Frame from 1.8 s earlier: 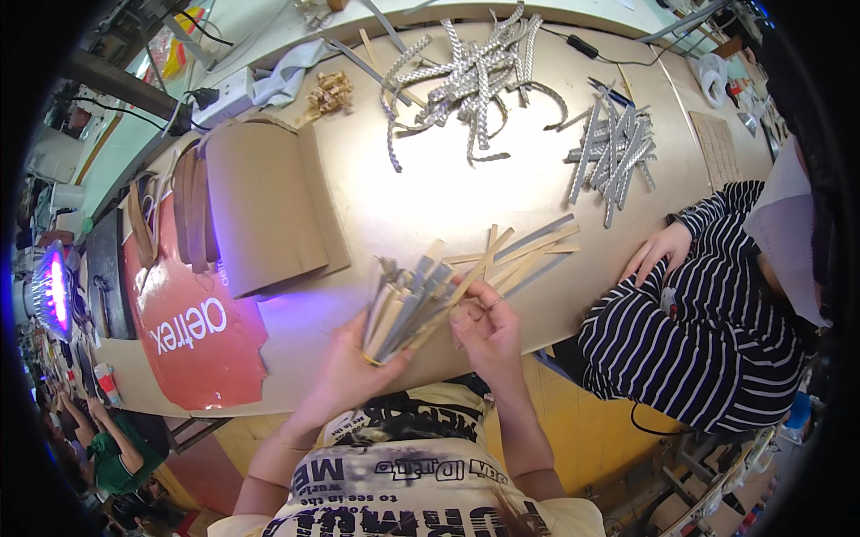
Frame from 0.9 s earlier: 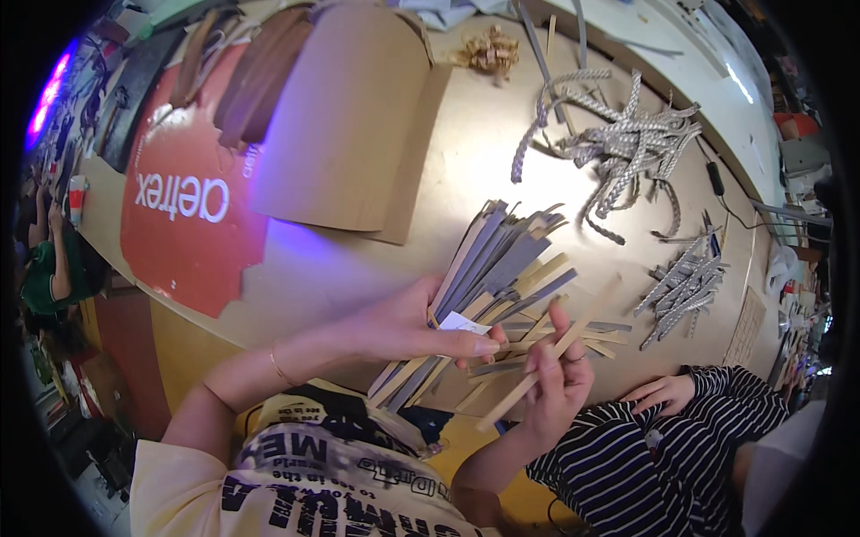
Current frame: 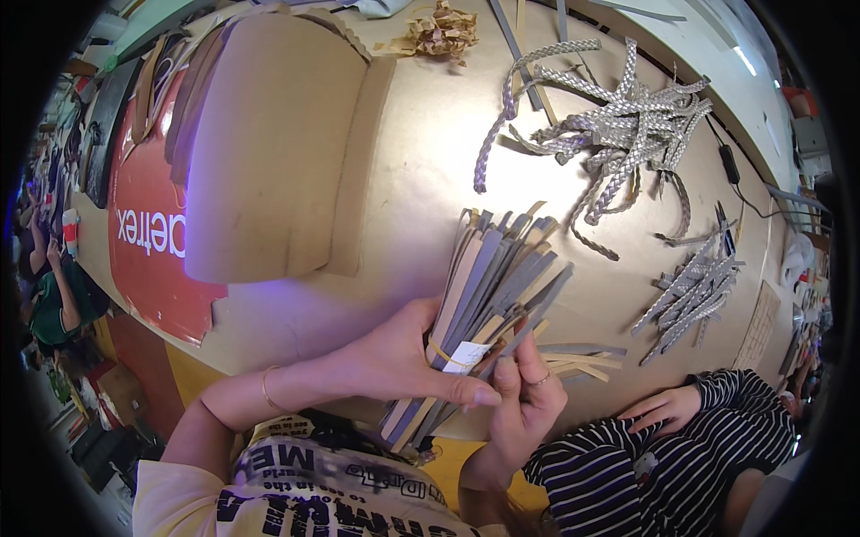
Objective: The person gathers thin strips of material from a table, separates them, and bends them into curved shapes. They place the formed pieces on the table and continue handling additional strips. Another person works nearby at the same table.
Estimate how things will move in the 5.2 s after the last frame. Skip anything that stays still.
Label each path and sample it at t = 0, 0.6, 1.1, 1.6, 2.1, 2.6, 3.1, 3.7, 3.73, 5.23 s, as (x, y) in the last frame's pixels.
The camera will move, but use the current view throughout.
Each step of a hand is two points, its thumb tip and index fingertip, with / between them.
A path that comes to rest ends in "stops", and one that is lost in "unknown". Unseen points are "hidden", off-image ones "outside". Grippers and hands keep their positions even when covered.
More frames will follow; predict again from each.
banded bundle of gray and tan strips: (470, 326) (463, 316) (439, 306) (439, 289) (442, 300) (462, 307) (443, 376) (374, 410) (373, 410) (324, 389)
thin tan-backed gray strip: (517, 341) (495, 375) hidden hidden hidden hidden hidden hidden hidden hidden
left hand: (494, 394)/(501, 335) (459, 369)/(486, 319) (426, 349)/(467, 291) (420, 341)/(457, 280) (426, 349)/(464, 286) (453, 351)/(468, 315) (442, 415)/(455, 353) (406, 447)/(430, 355) (404, 446)/(430, 354) (357, 401)/(374, 366)
right hand: (488, 365)/(514, 321) (512, 359)/(548, 325) unknown

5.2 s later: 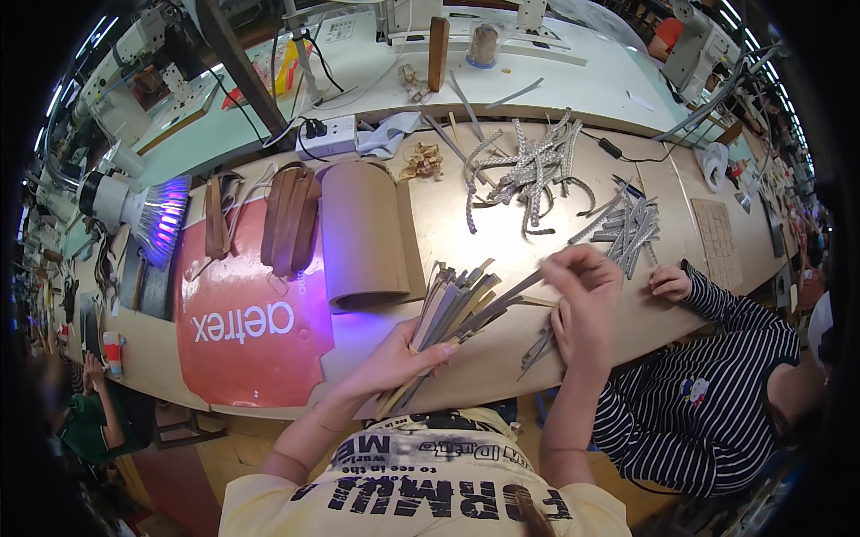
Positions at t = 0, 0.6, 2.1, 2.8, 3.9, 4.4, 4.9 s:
banded bundle of gray and tan strips: (439, 330) (444, 320) (501, 65) (506, 78) stops
loose bunch of gray and tan strips: (543, 338) (543, 338) (543, 338) (543, 338) (591, 305) (582, 306) (582, 306)
thin gray strip: (508, 295) (581, 278) hidden hidden hidden hidden hidden
thin tan-backed gray strip: hidden (471, 333) (540, 361) (544, 333) hidden hidden hidden
left hand: (456, 347)/(455, 339) (464, 332)/(461, 316) (496, 83)/(500, 58) (504, 311)/(533, 278) (551, 326)/(570, 294) (453, 348)/(460, 328) (479, 328)/(486, 312)
right hand: (550, 266)/(555, 260) (498, 304)/(496, 275) (584, 338)/(586, 330) (591, 309)/(596, 301) (543, 422)/(554, 411) (472, 368)/(470, 345) (550, 280)/(551, 275)

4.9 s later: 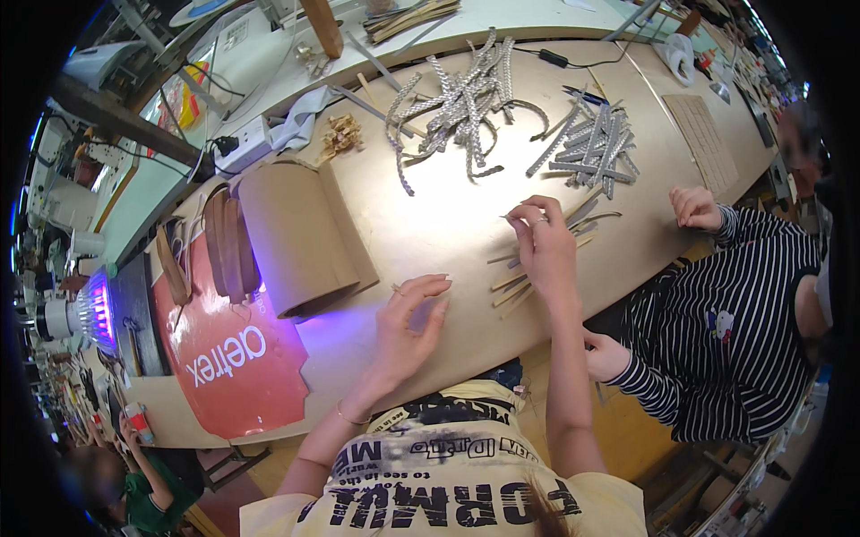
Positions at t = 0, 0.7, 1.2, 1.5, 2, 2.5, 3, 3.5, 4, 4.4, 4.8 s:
thin gray adhesive strip: hidden hidden (455, 326) (400, 315) (400, 319) (412, 326) (402, 315) (395, 312) stops
left hand: (443, 302)/(445, 283) (540, 286)/(541, 239) (409, 294)/(418, 272) (390, 321)/(391, 308) (372, 335)/(374, 320) (400, 332)/(400, 314) (393, 327)/(397, 313) stops
right hand: (515, 225)/(516, 218) (620, 185)/(628, 164) (445, 300)/(435, 296) (407, 331)/(406, 327) (410, 347)/(410, 339) (417, 337)/(412, 327) (420, 337)/(410, 325) (417, 336)/(406, 326) (415, 333)/(404, 325) (414, 328)/(402, 322) (415, 324)/(409, 322)

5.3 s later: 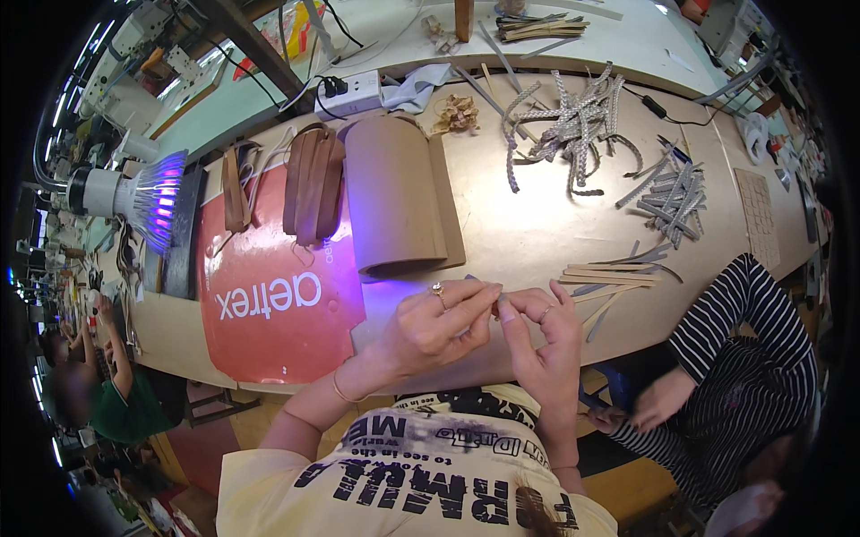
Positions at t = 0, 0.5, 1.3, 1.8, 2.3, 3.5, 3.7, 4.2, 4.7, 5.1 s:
loose bunch of gray and tan strips: (613, 275) (613, 275) (613, 275) (613, 275) (613, 275) (616, 274) (626, 253) (593, 234) stops
thin gray adhesive strip: (489, 291) (491, 308) (205, 304) (426, 321) (423, 332) (622, 352) (618, 341) (602, 321) (602, 345) (602, 345)
tan backing paper strip: hidden hidden (499, 359) (484, 271) (482, 184) (460, 140) stops
left hand: (476, 306)/(493, 288) (485, 315)/(493, 299) (152, 340)/(153, 327) (345, 267)/(366, 266) (340, 268)/(360, 274) (602, 339)/(620, 324) (590, 298)/(606, 286) (560, 317)/(587, 305) (556, 319)/(589, 304) (512, 321)/(531, 307)
right hand: (504, 310)/(498, 308) (498, 317)/(503, 318) (500, 330)/(504, 335) (498, 230)/(519, 215) (487, 174)/(491, 173) (612, 353)/(606, 357) (611, 339)/(605, 344) (594, 315)/(590, 332) (609, 387)/(609, 402) (611, 262)/(623, 256)

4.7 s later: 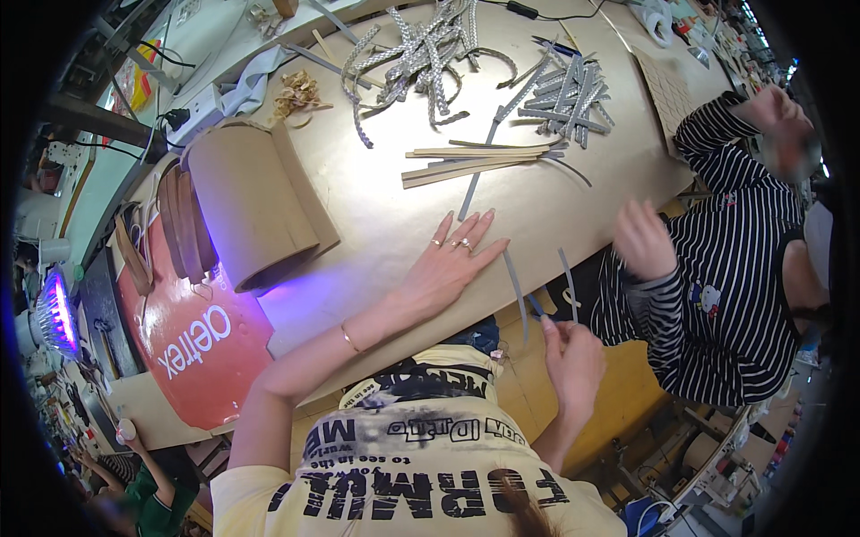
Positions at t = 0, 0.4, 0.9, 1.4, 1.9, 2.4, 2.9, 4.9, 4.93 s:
thin gray adhesive strip: (517, 289) (517, 289) (524, 293) (531, 299) (541, 321) (479, 259) stops
thin tan strip: hidden (457, 174) (430, 180) (415, 189) stops
left hand: (467, 263)/(498, 237) (414, 283)/(427, 262) (383, 247)/(387, 226) (501, 272)/(521, 236) (545, 301)/(557, 257) (555, 295)/(571, 259) (377, 279)/(375, 256) (338, 229)/(346, 206) (340, 234)/(348, 213)
right hand: (550, 319)/(558, 332) (506, 185)/(520, 174) (435, 183)/(438, 176) (520, 320)/(520, 325) (550, 292)/(549, 281) (565, 384)/(559, 381) (317, 86)/(302, 54) (396, 224)/(393, 232) (395, 229)/(393, 235)

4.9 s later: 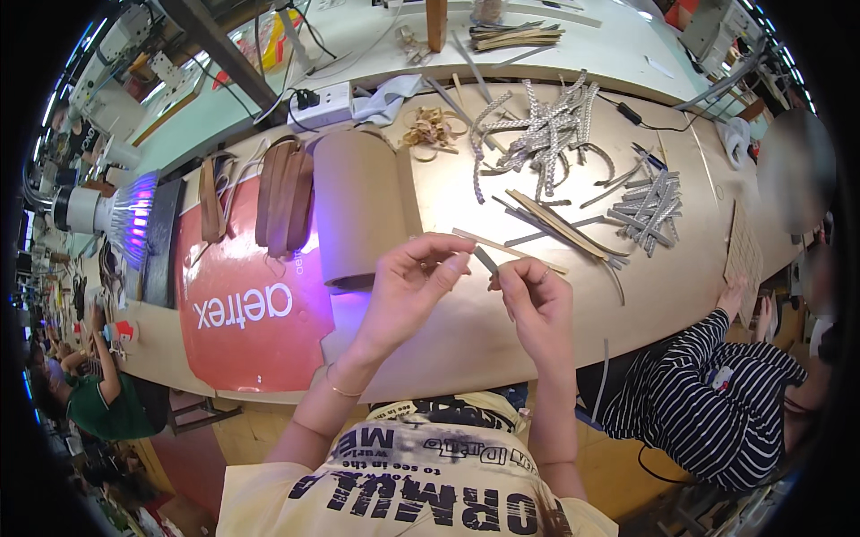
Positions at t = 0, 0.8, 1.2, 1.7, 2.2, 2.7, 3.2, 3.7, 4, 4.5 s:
thin gray adhesive strip: (486, 260) (475, 275) (475, 272) (477, 277) (479, 278) (478, 276) (438, 264) (468, 318) (467, 352) (608, 389)
left hand: (460, 261)/(469, 246) (471, 301)/(480, 289) (470, 299)/(478, 287) (469, 305)/(483, 288) (470, 305)/(479, 288) (467, 308)/(483, 288) (435, 280)/(446, 282) (453, 301)/(466, 314) (429, 284)/(449, 290) (403, 258)/(415, 237)
right hand: (500, 272)/(493, 278) (496, 310)/(493, 298) (494, 310)/(493, 299) (497, 307)/(494, 295) (493, 308)/(490, 295) (492, 311)/(492, 298) (487, 336)/(500, 295) (464, 351)/(475, 314) (468, 390)/(465, 378) (613, 406)/(632, 368)

